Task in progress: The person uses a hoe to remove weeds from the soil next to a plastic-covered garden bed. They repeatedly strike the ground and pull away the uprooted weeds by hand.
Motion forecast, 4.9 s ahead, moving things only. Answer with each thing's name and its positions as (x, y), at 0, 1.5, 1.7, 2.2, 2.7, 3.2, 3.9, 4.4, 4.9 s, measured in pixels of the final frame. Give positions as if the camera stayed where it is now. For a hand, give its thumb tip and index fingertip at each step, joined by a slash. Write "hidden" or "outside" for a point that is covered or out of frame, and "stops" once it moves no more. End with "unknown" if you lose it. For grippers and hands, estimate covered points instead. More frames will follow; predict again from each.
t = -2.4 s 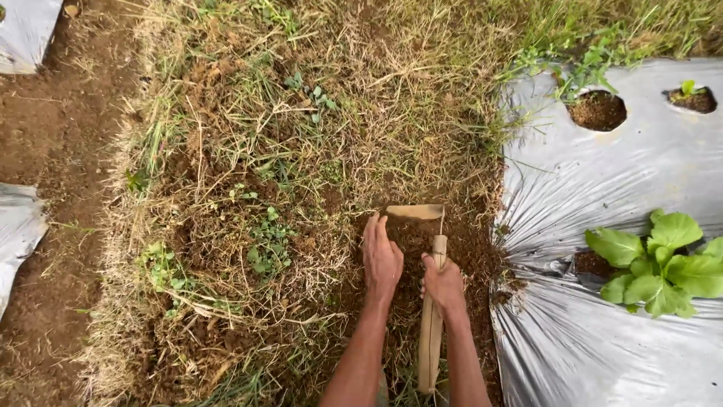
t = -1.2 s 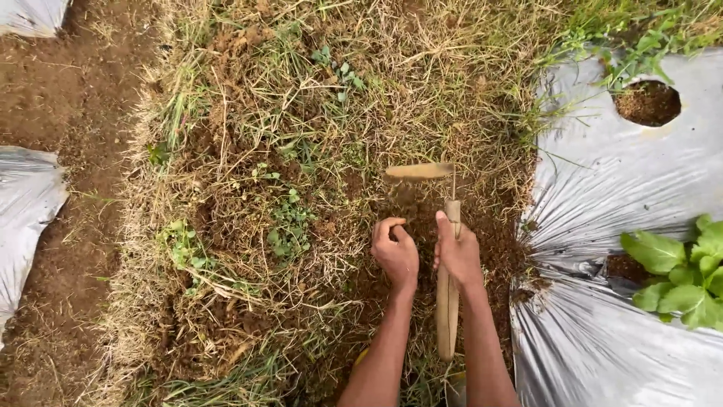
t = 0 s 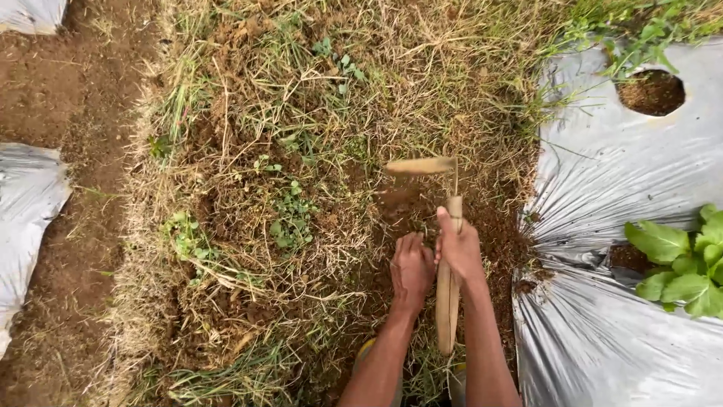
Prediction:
wooden-handled hand hoe: (454, 215) (454, 250) (451, 228) (481, 237) (460, 230) (480, 209) (455, 195) (452, 196) (458, 199)
left hand: (422, 248)/(423, 238) (388, 261)/(392, 253) (390, 259)/(393, 253) (415, 239)/(404, 224) (415, 244)/(415, 237) (427, 219)/(414, 201) (422, 226)/(405, 210) (416, 218)/(407, 205) (395, 184)/(392, 160)
right hand: (441, 214)/(436, 230) (442, 258)/(444, 266) (439, 234)/(438, 237) (464, 239)/(466, 254) (447, 228)/(449, 247) (466, 213)/(467, 234) (438, 205)/(445, 219) (433, 209)/(445, 217) (442, 213)/(449, 217)

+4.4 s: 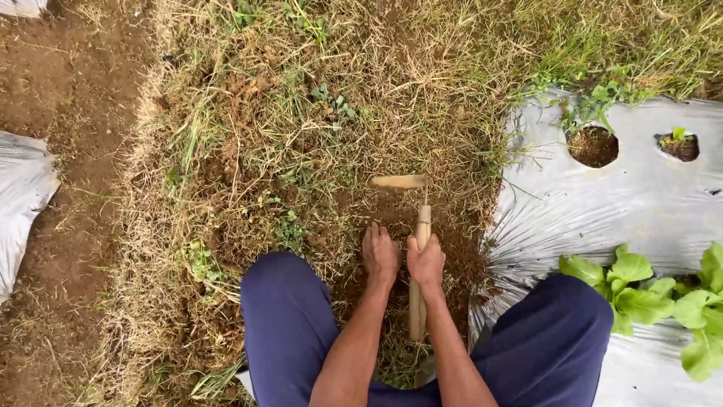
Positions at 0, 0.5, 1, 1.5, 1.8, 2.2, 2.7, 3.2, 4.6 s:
wooden-handled hand hoe: (424, 230) (428, 231) (427, 223) (427, 226) (416, 244) (410, 240) (415, 248) (420, 246) (459, 254)
left hand: (392, 243)/(386, 231) (376, 217)/(375, 196) (379, 232)/(374, 214) (369, 225)/(376, 217) (376, 226)/(373, 201) (380, 238)/(381, 219) (375, 235)/(375, 223) (376, 230)/(372, 227) (387, 247)/(386, 240)
right hand: (407, 240)/(417, 245) (414, 243)/(420, 245) (415, 235)/(420, 234) (412, 238)/(419, 238) (400, 255)/(410, 257) (399, 250)/(406, 256) (404, 261)/(411, 263) (409, 261)/(419, 256) (448, 252)/(438, 260)

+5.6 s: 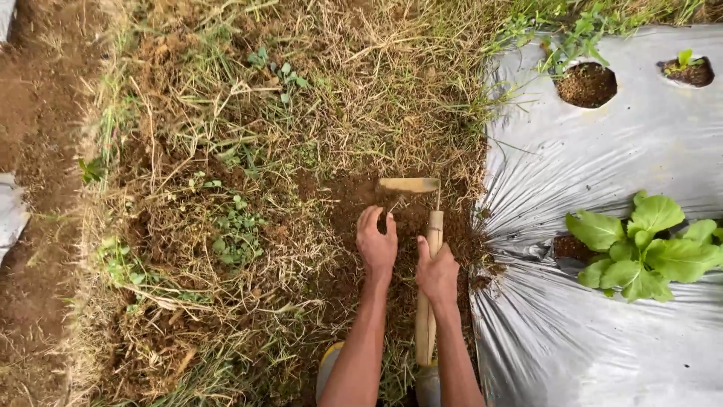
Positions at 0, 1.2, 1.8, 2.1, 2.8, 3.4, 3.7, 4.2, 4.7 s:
wooden-handled hand hoe: (435, 236) (448, 253) (447, 249) (449, 254) (468, 242) (468, 248) (456, 227) (437, 242) (423, 248)
left hand: (388, 217)/(381, 208) (389, 222)/(382, 206) (399, 230)/(385, 213) (395, 227)/(384, 210) (425, 234)/(423, 235) (413, 231)/(397, 213) (411, 232)/(405, 220) (385, 213)/(381, 218) (381, 218)/(383, 225)
right hand: (420, 241)/(424, 256) (433, 261)/(434, 274) (430, 257)/(436, 270) (436, 266)/(439, 273) (450, 249)/(453, 257) (453, 259)/(457, 265) (440, 234)/(443, 242) (421, 258)/(430, 256) (410, 266)/(415, 266)

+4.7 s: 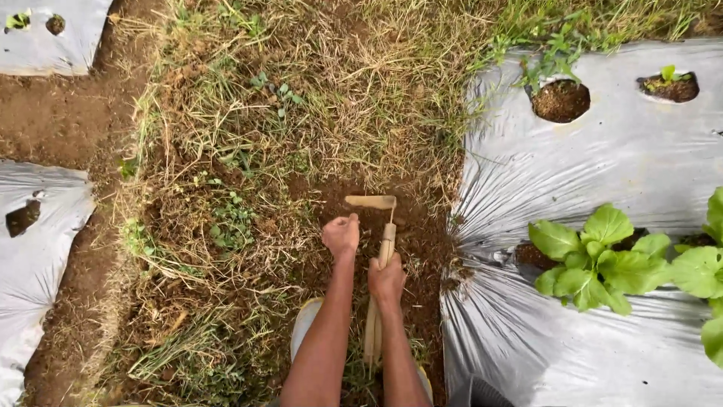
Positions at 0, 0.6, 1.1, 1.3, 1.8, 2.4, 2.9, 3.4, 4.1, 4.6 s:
wooden-handled hand hoe: (386, 248) (386, 246) (398, 247) (425, 222) (411, 225) (411, 217) (396, 227) (404, 229) (394, 231) (411, 223)
left hand: (356, 220)/(359, 226) (339, 212)/(341, 219) (354, 124)/(349, 134) (377, 157)/(376, 162) (374, 187)/(374, 179) (363, 191)/(366, 188) stops
right hand: (372, 262)/(380, 264) (373, 259)/(379, 259) (383, 262)/(396, 258) (408, 232)/(411, 232) (397, 227)/(403, 233) (393, 220)/(394, 219) (380, 236)/(384, 236) (387, 238)/(390, 235) (379, 243)/(383, 241) (392, 231)/(396, 226)

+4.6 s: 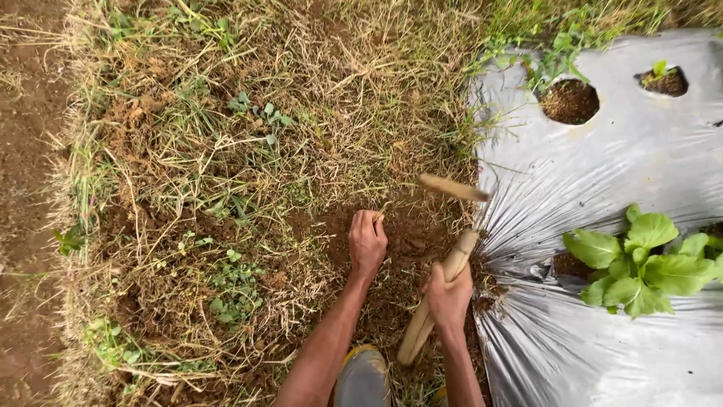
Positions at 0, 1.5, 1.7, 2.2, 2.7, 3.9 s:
wooden-handled hand hoe: (458, 256) (451, 250) (434, 266) (431, 252) (445, 237) (425, 265)
right hand: (436, 267)/(439, 261) (429, 264)/(435, 256) (418, 281)/(427, 273) (416, 269)/(427, 260) (426, 251)/(439, 242) (411, 281)/(414, 278)

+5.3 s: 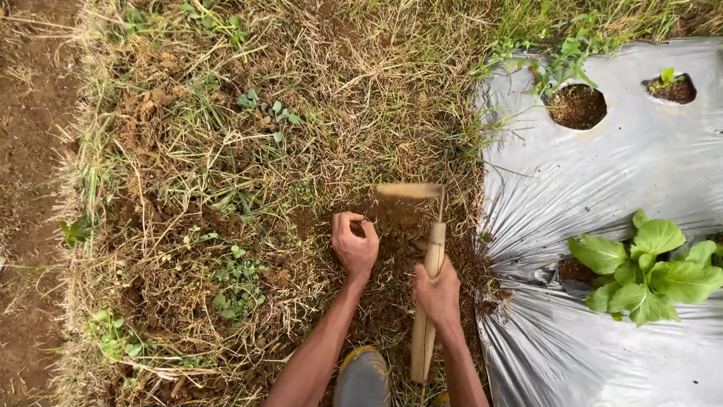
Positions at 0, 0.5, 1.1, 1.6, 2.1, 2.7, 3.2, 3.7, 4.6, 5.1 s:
wooden-handled hand hoe: (435, 251) (419, 219) (393, 241) (403, 235) (405, 221) (380, 243) (418, 221) (395, 226) (386, 230) (394, 229)
left hand: (359, 225)/(361, 224) (362, 233)/(363, 233) (340, 225)/(341, 223) (341, 232)/(341, 229) (345, 241)/(347, 235) (335, 234)/(341, 225) (349, 230)/(343, 218) (328, 213)/(325, 195) (330, 222)/(335, 212) (342, 226)/(347, 219)
right hand: (419, 268)/(426, 263) (400, 231)/(403, 231) (371, 261)/(388, 253) (389, 256)/(403, 249) (392, 243)/(397, 231) (370, 266)/(379, 249) (399, 229)/(397, 230) (383, 242)/(384, 242) (380, 250)/(387, 242) (380, 248)/(388, 238)

